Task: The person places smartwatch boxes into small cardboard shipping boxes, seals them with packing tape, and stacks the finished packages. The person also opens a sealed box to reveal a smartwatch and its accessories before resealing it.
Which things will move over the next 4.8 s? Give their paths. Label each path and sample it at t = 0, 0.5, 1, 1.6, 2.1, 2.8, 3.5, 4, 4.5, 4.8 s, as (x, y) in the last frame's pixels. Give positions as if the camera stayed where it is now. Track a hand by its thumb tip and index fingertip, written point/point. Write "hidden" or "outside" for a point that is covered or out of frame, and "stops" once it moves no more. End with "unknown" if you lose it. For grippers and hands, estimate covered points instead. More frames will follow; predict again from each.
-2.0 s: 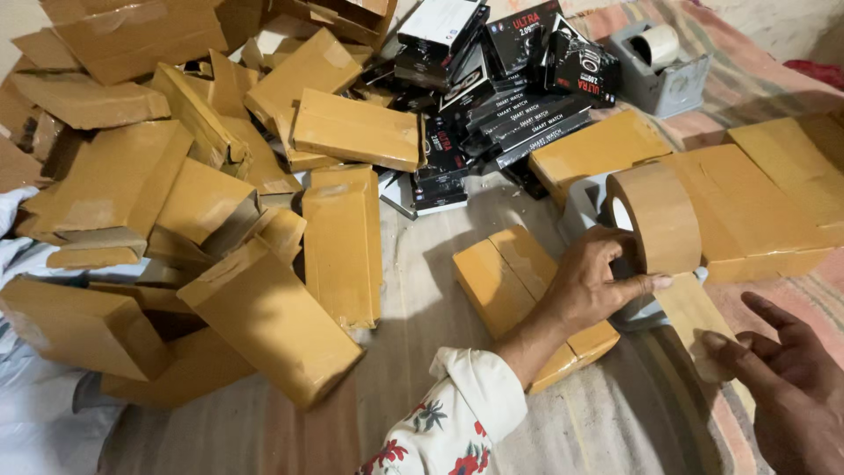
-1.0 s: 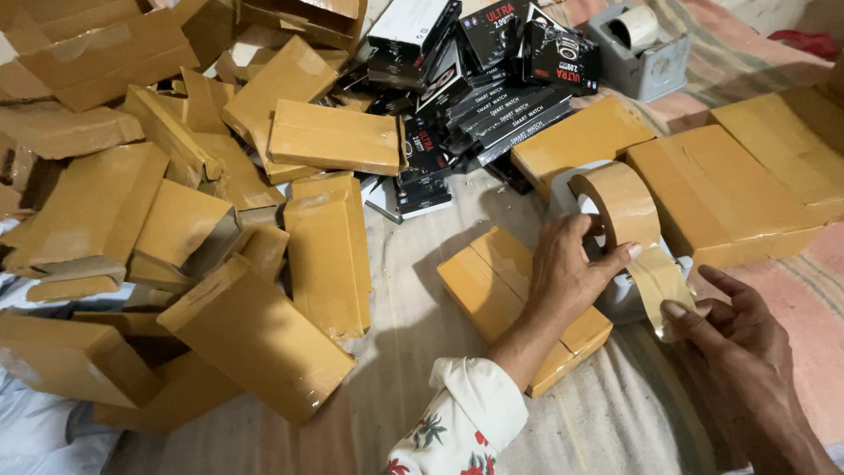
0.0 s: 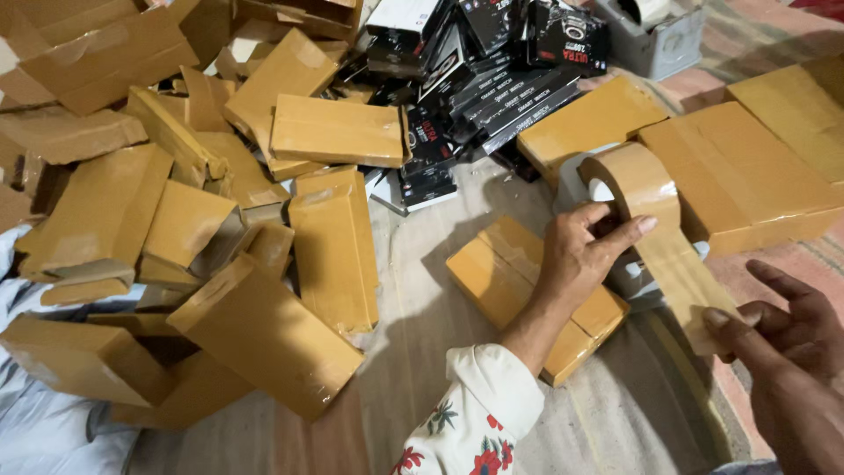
small brown cardboard box with centre flaps: (533, 298) (533, 298) (533, 298) (533, 298) (533, 298) (505, 290) (507, 291) (509, 293) (502, 290) (521, 288)
strip of brown packing tape: (688, 290) (680, 291) (685, 300) (697, 299) (698, 390) (519, 276) (515, 276) (501, 284) hidden hidden
left hand: (650, 229)/(626, 239) (644, 217)/(613, 208) (701, 290)/(697, 316) (688, 278)/(685, 293) (681, 397)/(677, 374) (489, 250)/(489, 256) (494, 263)/(489, 264) (487, 266)/(428, 245) (452, 263)/(434, 254) (463, 245)/(452, 240)
right hand: (723, 318)/(759, 282) (688, 316)/(725, 282) (714, 332)/(714, 302) (705, 321)/(721, 298) (696, 384)/(707, 329) (532, 270)/(563, 234) (522, 274)/(547, 239) (516, 302)/(498, 269) (466, 327)/(453, 259) (460, 330)/(463, 249)

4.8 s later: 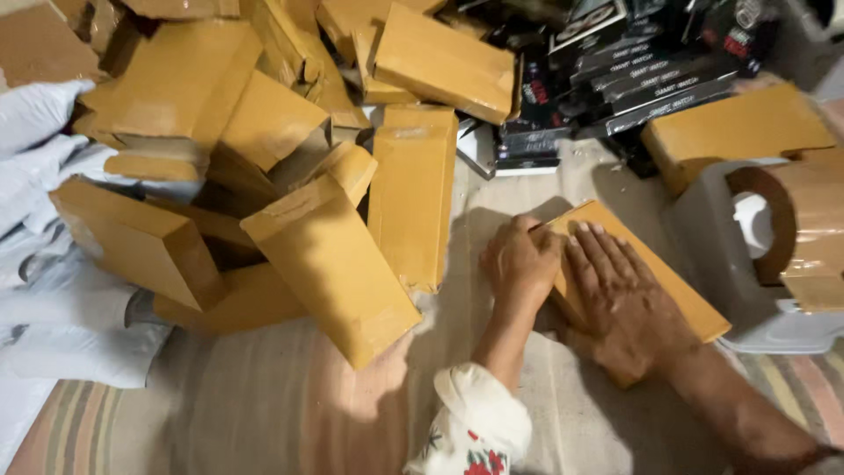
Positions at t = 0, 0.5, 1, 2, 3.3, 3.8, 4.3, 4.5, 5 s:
small brown cardboard box with centre flaps: (625, 288) (560, 297) (561, 300) (561, 299) (550, 263) (569, 271) stops
left hand: (560, 224)/(542, 215) (515, 260)/(492, 254) (519, 255)/(494, 253) (559, 378)/(539, 276) (500, 248)/(460, 222) (493, 272)/(469, 249) (484, 275)/(476, 245) (485, 276)/(485, 252) (523, 290)/(471, 247)
right hand: (546, 316)/(570, 229) (578, 318)/(575, 251) (574, 253)/(612, 245) (561, 365)/(564, 254) (588, 235)/(617, 193) (507, 271)/(522, 226) (571, 242)/(582, 208) (611, 249)/(611, 217) (569, 333)/(647, 258)

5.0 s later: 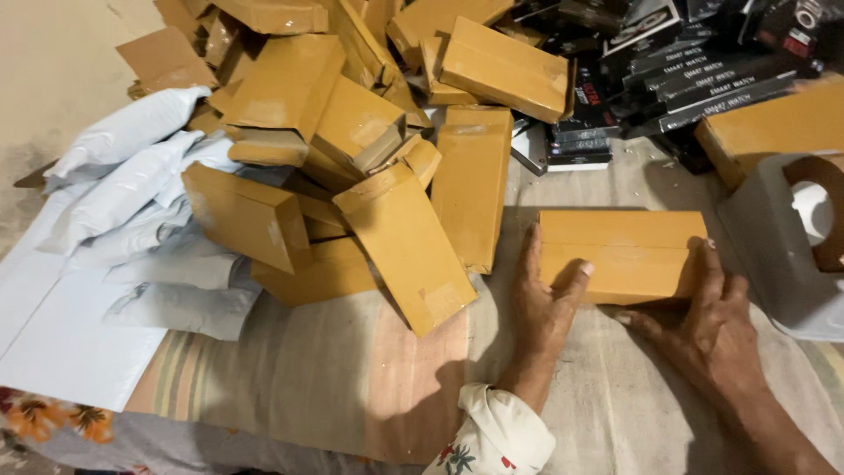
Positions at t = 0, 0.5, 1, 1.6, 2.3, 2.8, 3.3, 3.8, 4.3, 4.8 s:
left hand: (585, 268)/(535, 229) (540, 258)/(531, 229) (572, 263)/(565, 241) (627, 276)/(607, 238) (601, 219)/(583, 212) (568, 215)/(530, 212) (528, 205)/(524, 229) (599, 274)/(561, 225) (589, 300)/(568, 227) (635, 272)/(588, 215)
right hand: (627, 316)/(711, 249) (573, 299)/(600, 239) (640, 288)/(650, 248) (642, 293)/(644, 248) (614, 236)/(629, 219) (647, 227)/(693, 212) (727, 213)/(711, 220) (688, 215)/(695, 225) (682, 241)/(697, 221) (696, 252)/(727, 229)

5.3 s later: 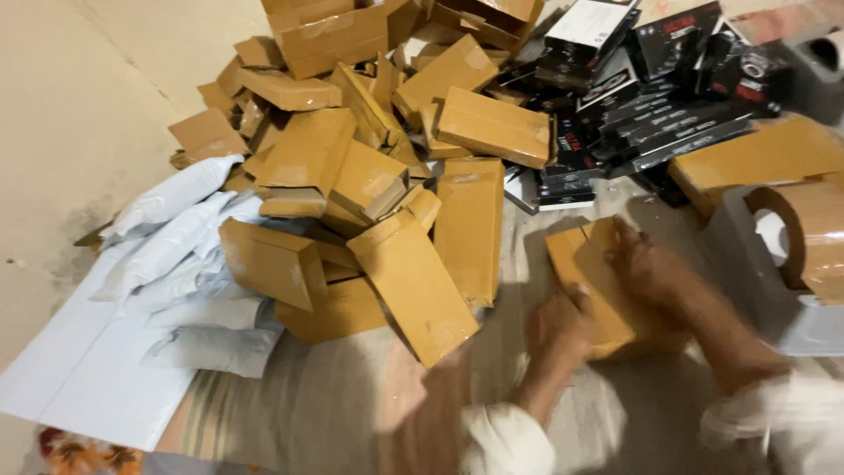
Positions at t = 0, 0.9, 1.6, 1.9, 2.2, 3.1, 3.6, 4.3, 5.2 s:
small brown cardboard box with centre flaps: (612, 288) (621, 293) (620, 302) (621, 304) (616, 302) (618, 276) (612, 287) (613, 293) (613, 266)
left hand: (582, 283)/(576, 308) (593, 253)/(578, 241) (573, 264)/(554, 247) (586, 275)/(547, 286) (540, 270)/(539, 274) (556, 235)/(540, 243) (549, 255)/(526, 252) (609, 339)/(584, 262) (573, 223)/(560, 255)
right hand: (612, 245)/(623, 219) (620, 272)/(657, 262) (659, 274)/(663, 258) (663, 273)/(706, 251) (718, 257)/(698, 273) (666, 259)/(715, 264) (562, 270)/(577, 238) (620, 328)/(640, 254) (653, 230)/(668, 222)

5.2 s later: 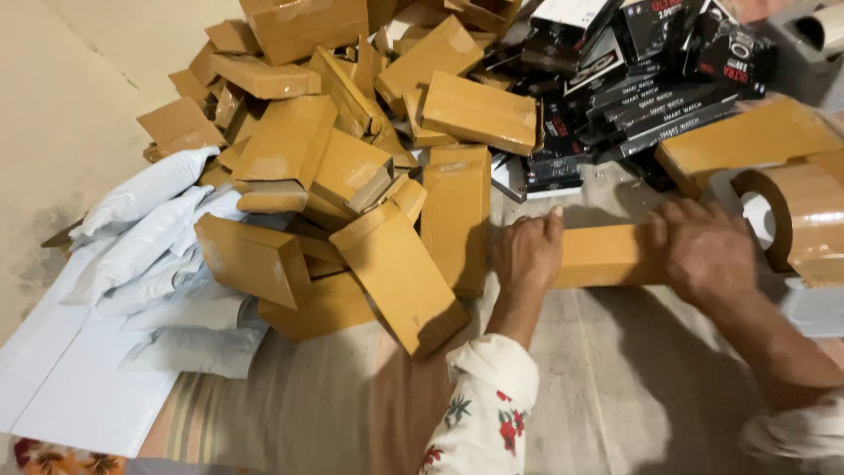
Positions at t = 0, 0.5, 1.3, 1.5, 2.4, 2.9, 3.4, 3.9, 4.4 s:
left hand: (566, 213)/(552, 245) (553, 217)/(537, 233) (531, 236)/(525, 234) (543, 230)/(527, 226) (590, 299)/(586, 301) (578, 292)/(571, 304) (528, 284)/(542, 305) (541, 288)/(543, 287) (545, 272)/(540, 276)
right hand: (647, 218)/(661, 210) (606, 222)/(638, 196) (621, 221)/(638, 187) (634, 236)/(668, 196) outside (699, 276)/(714, 272) (559, 281)/(559, 272) (495, 212)/(506, 193) (538, 143)/(542, 150)

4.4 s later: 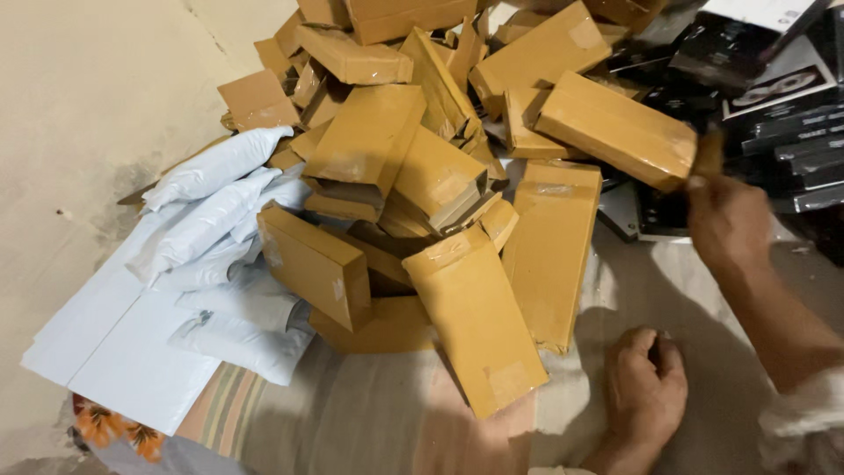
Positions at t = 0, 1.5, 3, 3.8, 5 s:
brown cardboard box with end flap: (617, 131) (670, 368) (671, 366) (653, 374) (806, 390)
left hand: (667, 342)/(658, 343) (765, 389)/(787, 348) (766, 343)/(780, 329) (797, 344)/(747, 329) (832, 338)/(824, 339)
right hand: (696, 179)/(695, 188) (831, 373)/(814, 352) outside (831, 425)/outside outside

